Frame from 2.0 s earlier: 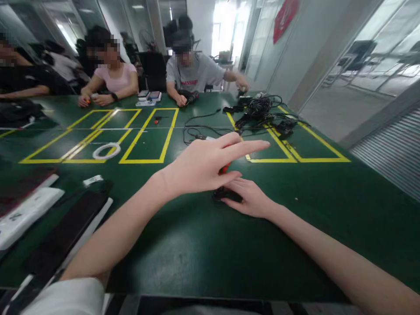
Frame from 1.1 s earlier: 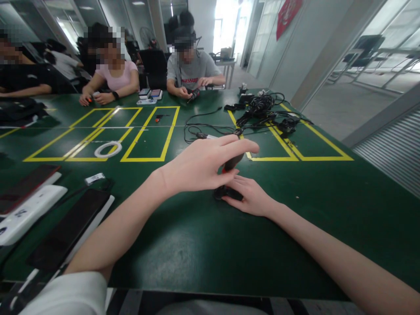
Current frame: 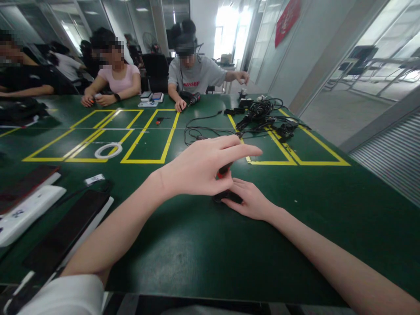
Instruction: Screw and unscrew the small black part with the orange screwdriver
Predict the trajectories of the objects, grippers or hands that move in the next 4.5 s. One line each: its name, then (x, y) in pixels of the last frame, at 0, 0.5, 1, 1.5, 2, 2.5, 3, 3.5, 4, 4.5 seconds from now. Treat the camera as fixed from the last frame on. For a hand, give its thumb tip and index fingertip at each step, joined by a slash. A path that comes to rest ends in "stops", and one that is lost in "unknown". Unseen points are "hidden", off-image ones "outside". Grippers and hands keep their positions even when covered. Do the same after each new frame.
orange and black screwdriver: (224, 169) (222, 172) (222, 171) (223, 170) (221, 172) (219, 168) (218, 169) (220, 169) (220, 166) (217, 165)
left hand: (228, 170)/(258, 156) (228, 171)/(261, 152) (225, 171)/(264, 151) (227, 170)/(258, 159) (246, 154)/(234, 175) (237, 150)/(235, 163) (240, 157)/(230, 164) (237, 159)/(234, 159) (237, 157)/(239, 154) (234, 153)/(233, 150)

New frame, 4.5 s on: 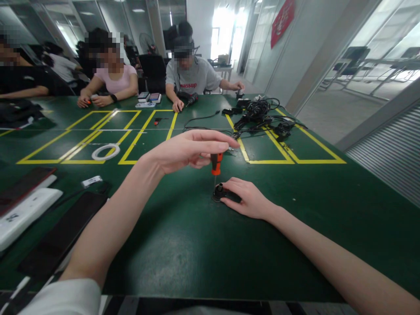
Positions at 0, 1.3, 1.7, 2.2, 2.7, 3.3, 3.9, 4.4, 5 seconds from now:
left hand: (233, 152)/(231, 149) (235, 147)/(230, 156) (241, 157)/(230, 160) (239, 152)/(234, 152) (238, 149)/(234, 148) (236, 154)/(232, 154) (237, 158)/(230, 160) (233, 157)/(231, 153) (235, 158)/(230, 156)

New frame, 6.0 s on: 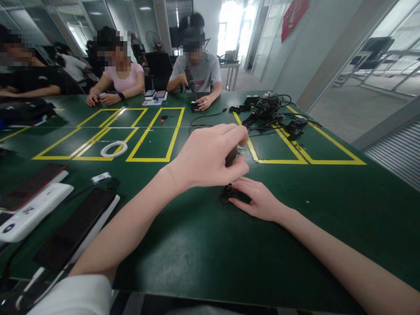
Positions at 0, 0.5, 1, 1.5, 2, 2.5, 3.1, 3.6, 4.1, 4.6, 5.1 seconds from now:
orange and black screwdriver: (230, 159) (228, 163) (230, 165) stops
left hand: (239, 154)/(240, 152) (234, 155)/(257, 145) (237, 161)/(259, 147) (236, 163)/(264, 148) (239, 166)/(264, 155) (238, 166)/(264, 153) (237, 165)/(268, 149) (238, 166)/(272, 148) (235, 165)/(273, 148) (238, 167)/(271, 148) (236, 166)/(276, 144)

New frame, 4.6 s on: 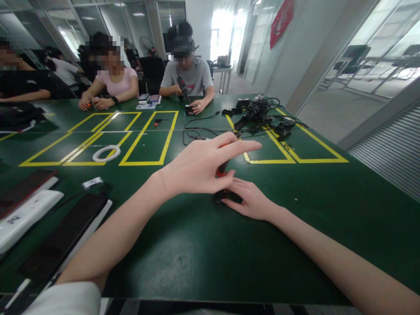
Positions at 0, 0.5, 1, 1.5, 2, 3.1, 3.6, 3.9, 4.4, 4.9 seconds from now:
left hand: (228, 168)/(258, 149) (226, 167)/(262, 146) (225, 167)/(262, 146) (229, 167)/(257, 147) (225, 166)/(250, 153) (226, 165)/(251, 156) (230, 161)/(253, 149) (232, 165)/(257, 156) (229, 170)/(256, 159) (217, 172)/(242, 170)

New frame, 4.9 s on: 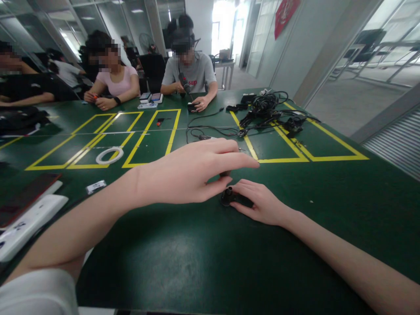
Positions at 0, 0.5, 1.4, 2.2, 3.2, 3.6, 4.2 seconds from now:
orange and black screwdriver: (224, 175) (234, 178) (230, 167) (233, 167) (228, 169) (233, 168) (233, 163)
left hand: (226, 176)/(254, 173) (229, 174)/(260, 175) (251, 145)/(246, 153) (247, 152)/(242, 154) (248, 160)/(243, 154) (247, 156)/(246, 149) (243, 146)/(245, 148)

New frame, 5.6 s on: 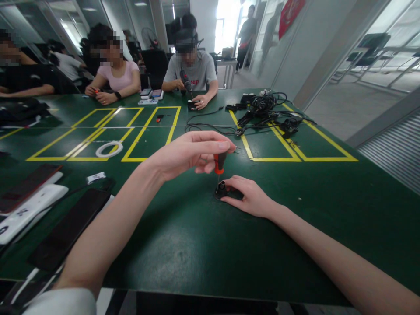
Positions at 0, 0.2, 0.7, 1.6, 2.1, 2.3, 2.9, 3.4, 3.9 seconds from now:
left hand: (236, 146)/(235, 152) (231, 137)/(233, 148) (229, 139)/(228, 144) (233, 150)/(232, 150) (231, 152)/(229, 149) (232, 146)/(225, 151) (232, 147)/(229, 146) (234, 144)/(229, 148) (233, 145)/(233, 148)

